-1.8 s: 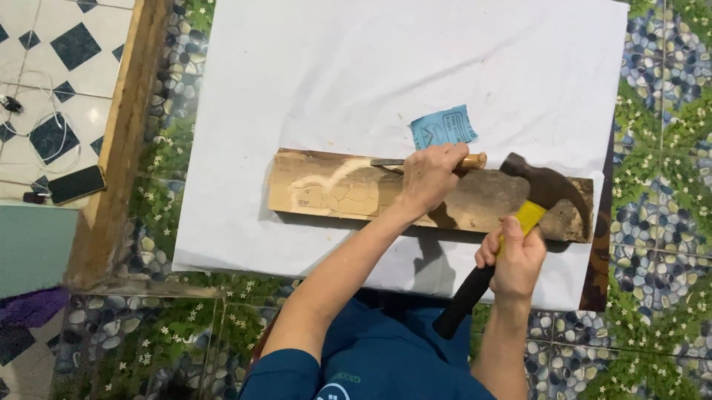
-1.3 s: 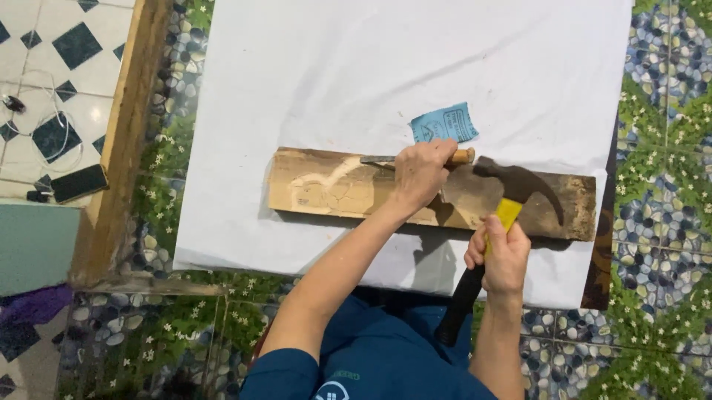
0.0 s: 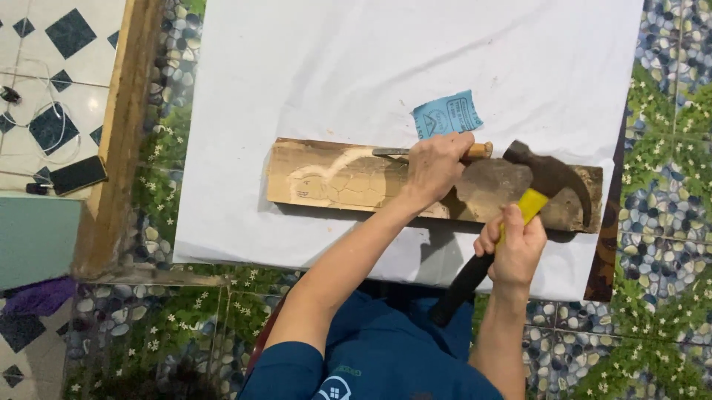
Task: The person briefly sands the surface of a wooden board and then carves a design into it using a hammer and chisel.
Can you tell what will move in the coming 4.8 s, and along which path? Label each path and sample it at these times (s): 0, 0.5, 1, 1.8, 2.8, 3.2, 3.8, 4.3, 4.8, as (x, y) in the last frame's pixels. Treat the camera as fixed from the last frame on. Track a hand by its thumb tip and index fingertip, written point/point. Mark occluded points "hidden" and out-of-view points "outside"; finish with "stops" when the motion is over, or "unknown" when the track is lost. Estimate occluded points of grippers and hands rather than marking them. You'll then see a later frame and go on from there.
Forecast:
claw hammer with yellow and black handle: (527, 208) (538, 220) (520, 216) (534, 217) (520, 210) (548, 222) (538, 219) (535, 216) (536, 226)
chisel with wooden handle: (432, 151) (441, 157) (431, 152) (442, 155) (433, 155) (440, 158) (438, 155) (442, 158) (450, 164)
left hand: (459, 154)/(464, 153) (469, 158)/(473, 157) (457, 157)/(463, 152) (467, 159)/(475, 156) (455, 156)/(462, 158) (462, 162)/(471, 159) (459, 156)/(473, 153) (462, 168)/(476, 160) (478, 164)/(488, 168)
right hand: (518, 205)/(505, 207) (528, 217)/(514, 217) (512, 215)/(499, 218) (525, 215)/(511, 221) (510, 209)/(499, 212) (538, 219)/(523, 220) (528, 217)/(515, 219) (524, 213)/(511, 216) (525, 224)/(510, 226)

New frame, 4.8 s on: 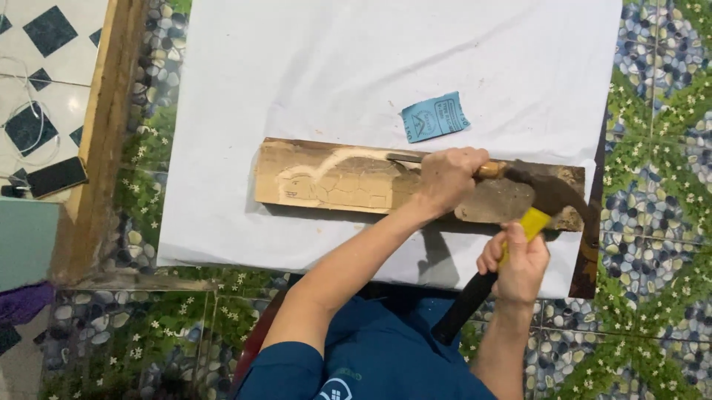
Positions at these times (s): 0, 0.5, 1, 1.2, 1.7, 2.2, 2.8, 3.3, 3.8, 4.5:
claw hammer with yellow and black handle: (531, 224) (532, 225) (547, 225) (519, 223) (529, 216) (534, 214) (508, 214) (523, 218) (501, 216) (531, 223)
chisel with wooden handle: (445, 163) (438, 154) (444, 158) (438, 154) (432, 154) (429, 149) (414, 144) (427, 153) (417, 149) (442, 159)
left hand: (473, 163)/(483, 167) (465, 149)/(472, 157) (474, 157)/(478, 162) (465, 155)/(471, 155) (459, 153)/(466, 157) (456, 147)/(465, 152) (440, 141)/(445, 144) (455, 149)/(458, 157) (444, 145)/(450, 154) (478, 162)/(477, 166)
right hand: (520, 222)/(505, 224) (522, 224)/(508, 226) (537, 224)/(522, 222) (509, 224)/(496, 226) (518, 215)/(503, 218) (523, 214)/(509, 216) (499, 213)/(487, 218) (514, 216)/(499, 220) (491, 218)/(477, 221) (520, 224)/(508, 227)

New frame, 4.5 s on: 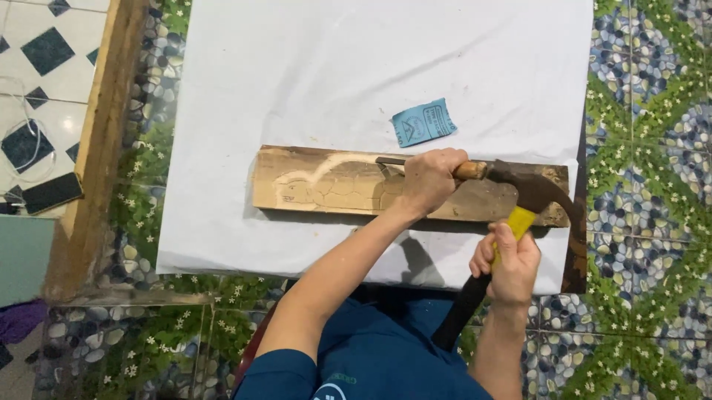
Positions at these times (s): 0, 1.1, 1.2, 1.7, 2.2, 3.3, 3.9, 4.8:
claw hammer with yellow and black handle: (517, 223) (507, 224) (504, 224) (502, 226) (495, 226) (487, 222) (479, 222) (470, 217)
chisel with wooden handle: (431, 166) (420, 165) (422, 164) (421, 163) (417, 159) (409, 156) (368, 158) (373, 164)
left hand: (464, 168)/(464, 171) (444, 163)/(452, 170) (445, 167)/(453, 170) (443, 163)/(456, 167) (444, 159)/(449, 164) (447, 159)/(438, 163) (412, 141)/(400, 157) (415, 147)/(404, 165)
right hand: (507, 225)/(495, 228) (497, 225)/(486, 228) (495, 225)/(484, 228) (492, 227)/(482, 231) (484, 227)/(474, 231) (476, 224)/(468, 229) (467, 224)/(462, 229) (460, 216)/(452, 222)

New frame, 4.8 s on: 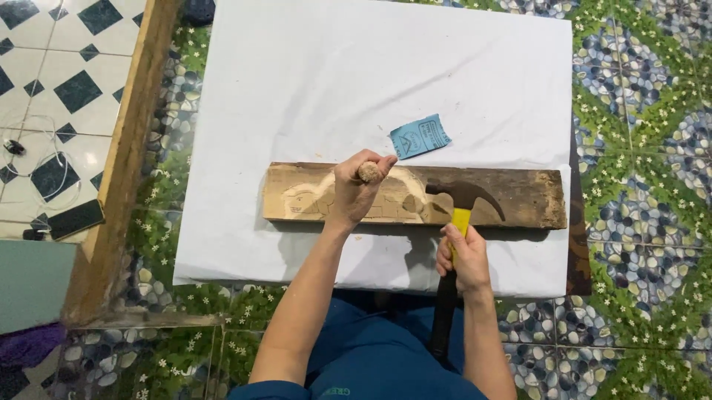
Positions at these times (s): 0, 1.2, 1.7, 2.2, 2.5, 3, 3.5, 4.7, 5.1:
claw hammer with yellow and black handle: (459, 224) (454, 225) (455, 224) (481, 214) (492, 212) (494, 218) (485, 215) (485, 219) (488, 221)
chisel with wooden handle: (362, 176) (364, 178) (362, 177) (399, 169) stops
left hand: (399, 158)/(390, 175) (400, 160)/(391, 176) (399, 158)/(390, 175) (429, 169)/(419, 168) (432, 169)/(426, 169) (434, 169)/(424, 172) (419, 163)/(416, 174) (418, 170)/(424, 178) (421, 167)/(424, 175)
right hand: (450, 225)/(443, 231) (445, 225)/(439, 231) (446, 225)/(439, 230) (471, 213)/(460, 219) (485, 212)/(472, 218) (486, 216)/(473, 221) (477, 213)/(467, 220) (480, 219)/(469, 225) (480, 221)/(470, 227)

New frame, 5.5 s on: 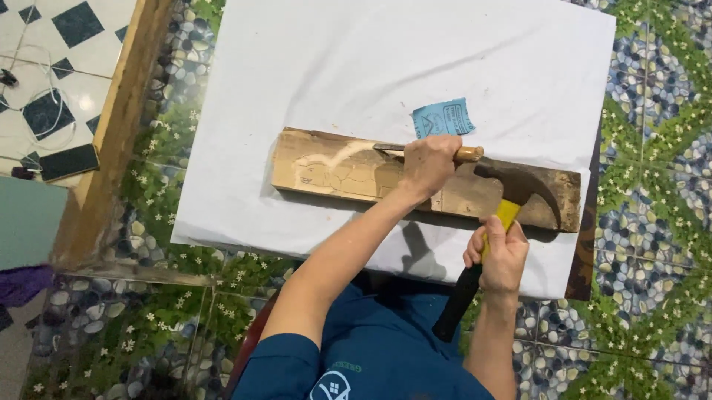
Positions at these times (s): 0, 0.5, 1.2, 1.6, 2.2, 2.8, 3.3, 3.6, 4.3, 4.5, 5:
claw hammer with yellow and black handle: (505, 217) (514, 215) (492, 208) (501, 210) (487, 209) (488, 214) (484, 214) stops
chisel with wooden handle: (427, 150) (423, 153) (408, 153) (408, 156) (405, 154) (400, 155) (332, 148) (303, 152) (331, 157) (323, 151) (384, 153)
left hand: (451, 148)/(451, 158) (444, 146)/(444, 161) (427, 147)/(432, 156) (426, 150)/(431, 158) (425, 152)/(430, 159) (425, 146)/(426, 158) (364, 147)/(360, 137) (330, 153)/(329, 142) (353, 146)/(352, 146) (350, 150)/(342, 140) (419, 168)/(417, 151)
right hand: (499, 217)/(486, 221) (507, 215)/(494, 218) (484, 208)/(471, 214) (492, 206)/(479, 211) (479, 210)/(468, 215) (481, 215)/(470, 220) (475, 214)/(465, 219) stops

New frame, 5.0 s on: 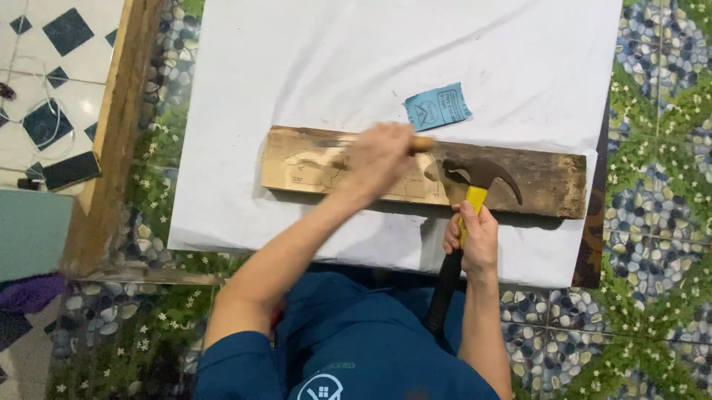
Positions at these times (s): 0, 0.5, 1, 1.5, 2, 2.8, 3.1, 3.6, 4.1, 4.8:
claw hammer with yellow and black handle: (474, 202) (535, 215) (509, 203) (525, 199) (534, 195) (534, 187) (533, 185) (536, 190) (502, 187) (501, 186)
chisel with wooden handle: (375, 143) (440, 145) (429, 140) (438, 141) (440, 141) (438, 141) (436, 139) (431, 140) (418, 138) (416, 140)
left hand: (412, 157)/(409, 140) (477, 161)/(471, 143) (453, 154)/(453, 145) (472, 153)/(465, 143) (475, 148)/(470, 139) (470, 147)/(468, 138) (463, 146)/(466, 136) (461, 144)/(458, 142) (447, 140)/(448, 138) (441, 146)/(442, 140)
right hand: (466, 202)/(456, 207) (528, 211)/(511, 214) (501, 202)/(487, 207) (518, 197)/(504, 201) (525, 193)/(510, 198) (524, 183)/(510, 190) (524, 183)/(510, 188) (526, 187)/(510, 191) (494, 187)/(481, 193) (493, 185)/(481, 191)

